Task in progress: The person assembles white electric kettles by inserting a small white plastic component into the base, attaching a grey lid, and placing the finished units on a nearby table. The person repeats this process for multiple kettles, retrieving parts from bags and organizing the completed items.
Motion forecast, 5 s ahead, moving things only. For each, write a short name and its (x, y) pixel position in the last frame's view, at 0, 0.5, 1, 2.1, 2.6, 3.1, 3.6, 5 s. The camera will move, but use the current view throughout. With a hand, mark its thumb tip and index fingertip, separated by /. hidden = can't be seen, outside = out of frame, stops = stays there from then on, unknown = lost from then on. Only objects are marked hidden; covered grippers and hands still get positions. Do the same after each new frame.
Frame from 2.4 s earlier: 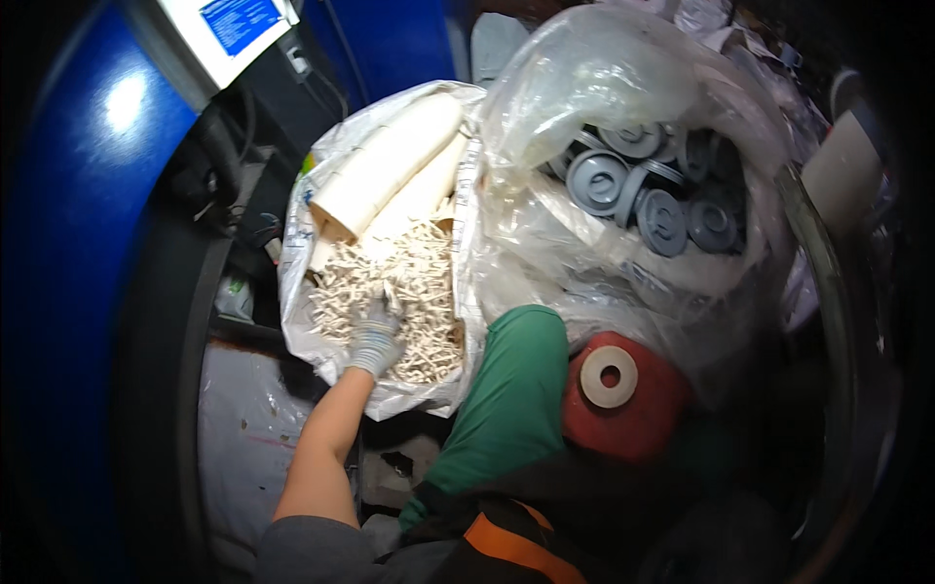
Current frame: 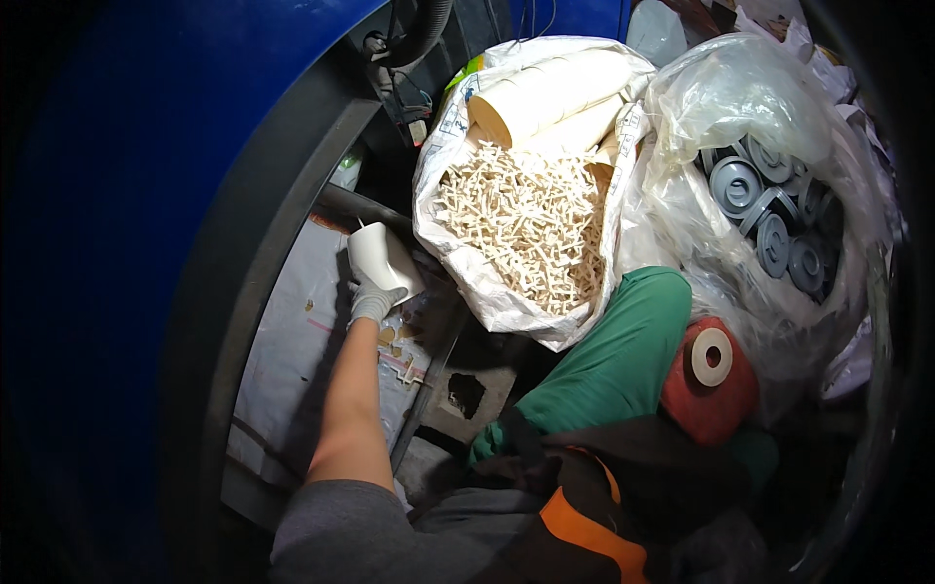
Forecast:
white kettle body: (384, 263) (426, 276) (413, 277) (602, 461) (577, 424) (594, 423) (606, 461) (595, 469)
grey kettle top with spout and handle: hidden hidden hidden hidden hidden hidden (747, 566) (707, 419)
small white plastic sprue: (361, 223) (377, 226) (399, 230) (700, 425) hidden hidden hidden hidden
left hand: (402, 293)/(351, 265) (410, 247)/(398, 222) (393, 231)/(393, 233) (678, 470)/(682, 455) (699, 385)/(722, 346) (705, 406)/(707, 403) (708, 419)/(714, 419) (713, 417)/(708, 417)

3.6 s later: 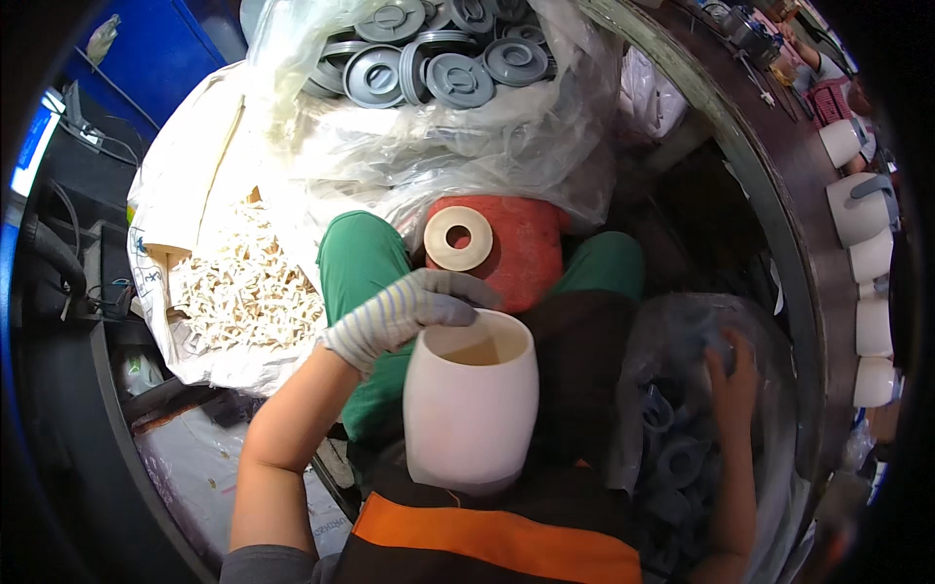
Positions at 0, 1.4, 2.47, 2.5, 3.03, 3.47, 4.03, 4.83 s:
white kettle body: (470, 401) (467, 416) (500, 262) (503, 265) (502, 271) (512, 257) (536, 256) (486, 378)
grey kettle top with spout and handle: (720, 350) (478, 314) (550, 202) (545, 204) (548, 227) (586, 218) (631, 233) (525, 258)
cream ring-shaped roll: (459, 238) (459, 238) (436, 133) (453, 130) (459, 125) (446, 200) (453, 200) (465, 200)
left hand: (472, 317)/(493, 302) (454, 324)/(490, 303) (476, 159)/(429, 83) (492, 159)/(443, 73) (485, 148)/(448, 91) (472, 220)/(449, 173) (530, 194)/(535, 166) (475, 283)/(499, 279)
right hand: (711, 354)/(727, 330) (538, 313)/(528, 298) (593, 241)/(594, 226) (583, 244)/(589, 220) (583, 267)/(589, 234) (625, 253)/(610, 261) (656, 272)/(643, 266) (585, 274)/(567, 272)

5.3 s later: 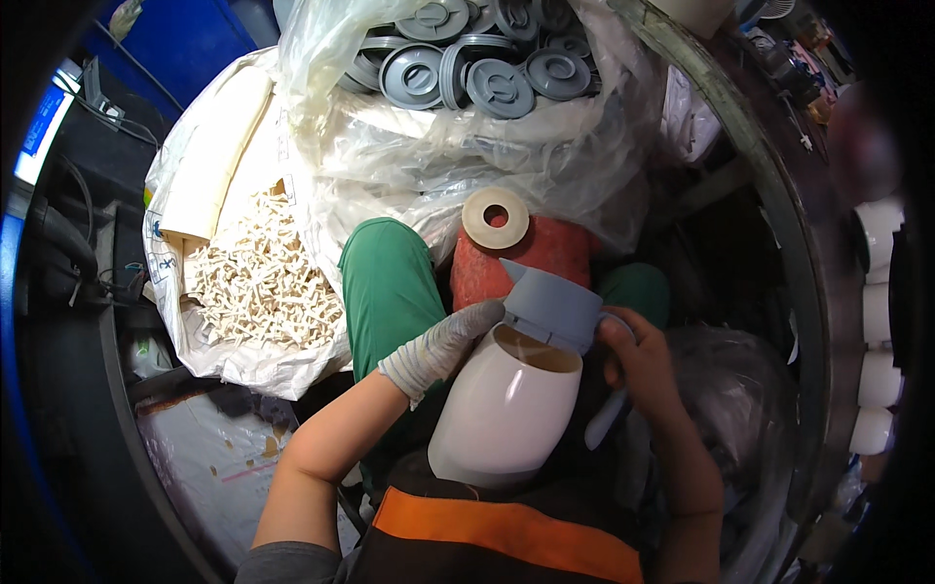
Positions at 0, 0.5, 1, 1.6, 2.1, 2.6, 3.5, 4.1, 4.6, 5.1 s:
white kettle body: (505, 409) (500, 419) (498, 429) (517, 425) (544, 288) (519, 300) (558, 300) (551, 298) (561, 325) (497, 342)
grey kettle top with spout and handle: (552, 308) (534, 327) (524, 336) (566, 341) (576, 236) (554, 260) (620, 216) (603, 257) (645, 236) (414, 286)
cream ring-shaped roll: (495, 218) (495, 218) (495, 218) (507, 219) (509, 121) (581, 211) (491, 233) (604, 192) (498, 265) (494, 255)
left hand: (500, 300)/(538, 311) (512, 332)/(538, 319) (510, 357)/(528, 323) (524, 241)/(512, 201) (553, 157)/(527, 82) (600, 249)/(637, 155) (510, 238)/(497, 197) (619, 219)/(636, 142) (501, 242)/(505, 221) (430, 288)/(433, 267)
right hand: (605, 319)/(596, 313) (585, 339)/(578, 326) (573, 344)/(567, 334) (620, 353)/(622, 375) (616, 292)/(617, 257) (583, 315)/(605, 283) (646, 292)/(638, 294) (597, 299)/(597, 290) (632, 315)/(631, 304) (544, 228)/(531, 229)

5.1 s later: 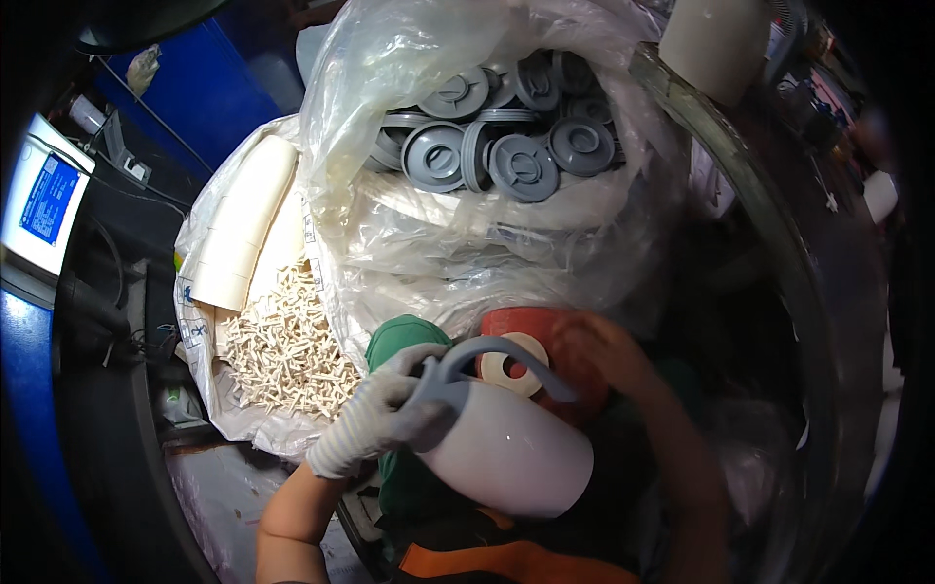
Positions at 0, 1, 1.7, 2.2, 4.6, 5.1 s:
white kettle body: (508, 450) (387, 393) (399, 398) (404, 406) hidden hidden
grey kettle top with spout and handle: (431, 406) (293, 384) (308, 411) (311, 421) hidden hidden
round grey kettle base: hidden (527, 323) (513, 348) (511, 330) hidden hidden
white kettle body: hidden hidden (267, 478) (267, 478) (301, 452) (294, 471)
left hand: (445, 412)/(451, 385) (274, 375)/(308, 366) (290, 397)/(324, 387) (288, 404)/(324, 390) (279, 447)/(258, 439) (212, 487)/(227, 483)
right hand: (560, 338)/(549, 335) (567, 299)/(576, 280) (516, 378)/(520, 331) (511, 346)/(525, 303) unknown

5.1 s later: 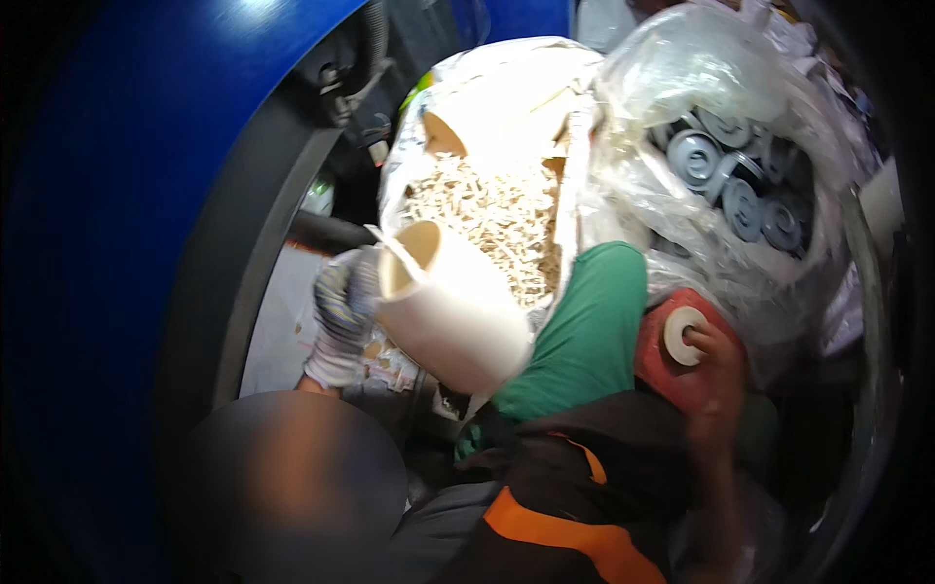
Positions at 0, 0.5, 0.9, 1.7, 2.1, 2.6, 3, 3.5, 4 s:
white kettle body: (450, 310) (597, 442) (592, 416) (629, 430) (648, 446) (649, 452) (641, 459) (637, 459) (644, 467)
grey kettle top with spout and handle: hidden hidden hidden (685, 542) (756, 431) (703, 393) (698, 398) (691, 394) (700, 413)
small white plastic sprue: (396, 251) (631, 396) hidden hidden hidden hidden hidden hidden hidden
left hand: (369, 265)/(380, 275) (626, 434)/(621, 408) (577, 260)/(582, 219) (680, 372)/(683, 373) (711, 347)/(708, 380) (709, 352)/(709, 377) (695, 391)/(697, 387) (689, 399)/(689, 383) (701, 363)/(708, 320)
right hand: (686, 382)/(696, 342) (617, 449)/(655, 414) (615, 437)/(650, 392) (665, 562)/(695, 552) (781, 473)/(783, 448) (733, 417)/(733, 393) (726, 422)/(733, 396) (718, 412)/(720, 388) (731, 437)/(714, 422)

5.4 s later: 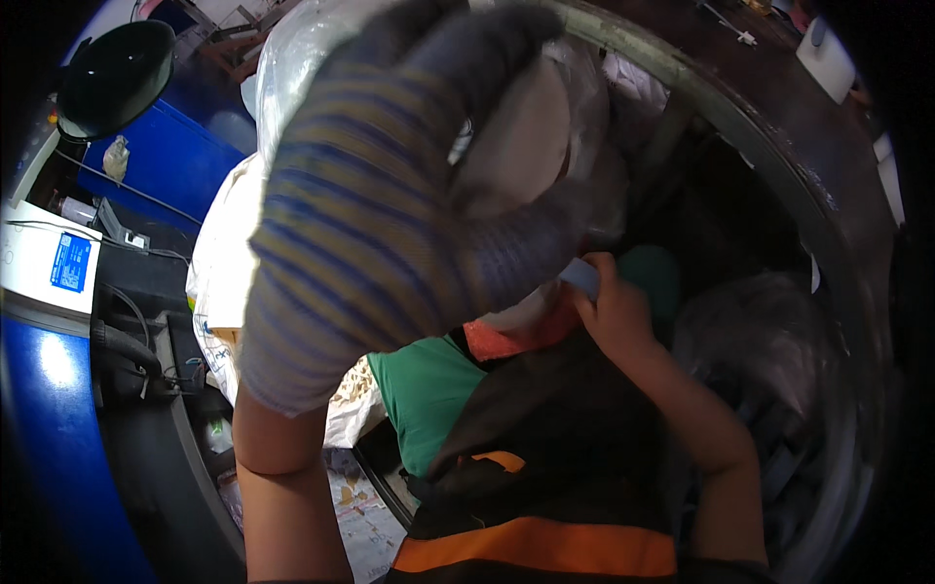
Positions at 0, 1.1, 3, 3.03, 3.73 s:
cream ring-shaped roll: (504, 139) (434, 212) (487, 294) stops
white kettle body: (519, 314) (540, 300) (420, 385) (411, 381) (396, 352)
grey kettle top with spout and handle: (574, 274) (572, 202) (335, 378) (326, 379) (323, 386)
round grey kettle base: hidden hidden (429, 212) (433, 223) (469, 261)
left hand: (536, 208)/(549, 76) (453, 192)/(440, 164) (314, 377)/(349, 364) (307, 380)/(338, 366) (304, 382)/(336, 360)
right hand: (575, 296)/(587, 262) (614, 266)/(611, 271) (447, 227)/(437, 202) (459, 242)/(443, 216) (480, 293)/(476, 232)

